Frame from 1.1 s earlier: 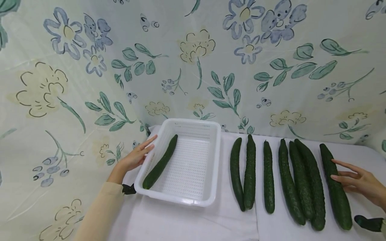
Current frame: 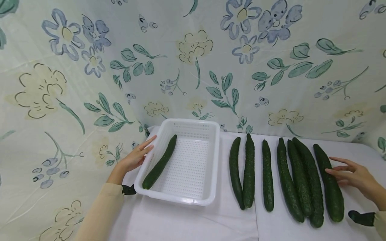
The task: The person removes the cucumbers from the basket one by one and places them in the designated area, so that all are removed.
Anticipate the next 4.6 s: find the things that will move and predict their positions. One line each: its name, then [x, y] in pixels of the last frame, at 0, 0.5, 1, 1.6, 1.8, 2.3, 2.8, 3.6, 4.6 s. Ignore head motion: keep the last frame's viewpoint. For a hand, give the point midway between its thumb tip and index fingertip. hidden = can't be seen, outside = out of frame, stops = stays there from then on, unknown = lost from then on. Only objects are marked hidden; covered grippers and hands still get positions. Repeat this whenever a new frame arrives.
right hand: [335, 162] [331, 151] [312, 142] [275, 127] [261, 123] [223, 121] [194, 131] [175, 138] [169, 148]

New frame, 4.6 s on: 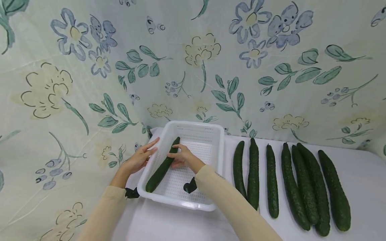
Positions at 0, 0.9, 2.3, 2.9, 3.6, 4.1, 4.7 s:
dark green cucumber: [165, 165] [166, 165] [169, 159] [179, 159] [198, 158] [213, 162] [231, 168]
right hand: [172, 150] [172, 151] [175, 141] [185, 139] [203, 137] [217, 139] [233, 144]

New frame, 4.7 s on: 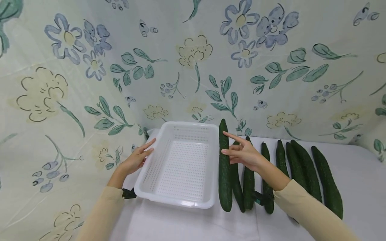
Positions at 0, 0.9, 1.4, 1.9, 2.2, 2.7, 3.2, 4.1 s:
dark green cucumber: [224, 165] [251, 174] [266, 177] [283, 180] [293, 183] [308, 186] [318, 188] [340, 188]
right hand: [227, 142] [252, 151] [267, 153] [284, 156] [295, 158] [309, 160] [319, 162] [341, 164]

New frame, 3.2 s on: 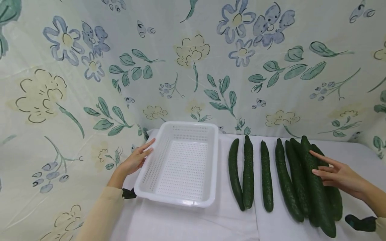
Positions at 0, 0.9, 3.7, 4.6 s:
dark green cucumber: [317, 186] [339, 186] [348, 188] [348, 188]
right hand: [318, 160] [340, 162] [352, 167] [358, 166]

